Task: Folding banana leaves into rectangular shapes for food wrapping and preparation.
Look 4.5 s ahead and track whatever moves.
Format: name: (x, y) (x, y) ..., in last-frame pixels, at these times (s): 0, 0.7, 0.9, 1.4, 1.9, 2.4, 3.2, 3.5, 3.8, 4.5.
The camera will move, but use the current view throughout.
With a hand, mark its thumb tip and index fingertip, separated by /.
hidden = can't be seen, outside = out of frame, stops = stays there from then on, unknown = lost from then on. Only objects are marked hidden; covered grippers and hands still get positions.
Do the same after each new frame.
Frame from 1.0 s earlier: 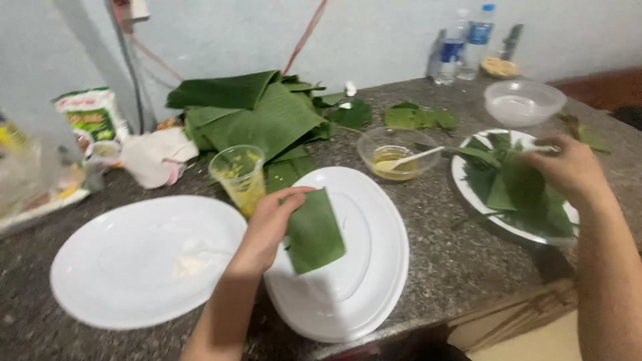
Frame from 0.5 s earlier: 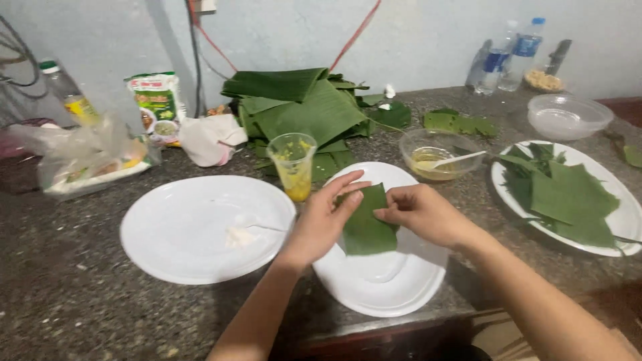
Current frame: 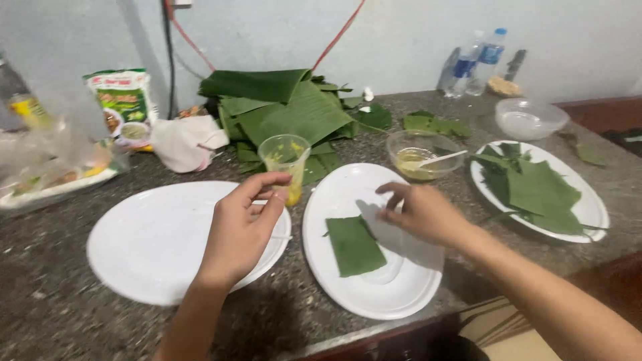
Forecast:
white plastic spoon: (435, 159) (434, 152) (444, 153) (440, 162) (445, 162) (437, 159) (432, 161) (436, 165) (434, 172) (455, 179)
left hand: (279, 195)/(288, 176) (337, 208)/(344, 205) (331, 215)/(340, 207) (340, 224)/(344, 216) (361, 261)/(353, 232) (362, 263)/(351, 228) (384, 287)/(376, 225) (376, 292)/(378, 234) (373, 293)/(376, 236) (383, 255)/(370, 224)
right hand: (378, 216)/(377, 198) (448, 147)/(457, 154) (455, 143)/(466, 154) (456, 156)/(449, 159) (453, 162)/(449, 163) (454, 157)/(449, 156) (448, 164)/(443, 161) (448, 167)/(442, 163) (450, 169)/(444, 168) (480, 177)/(469, 178)

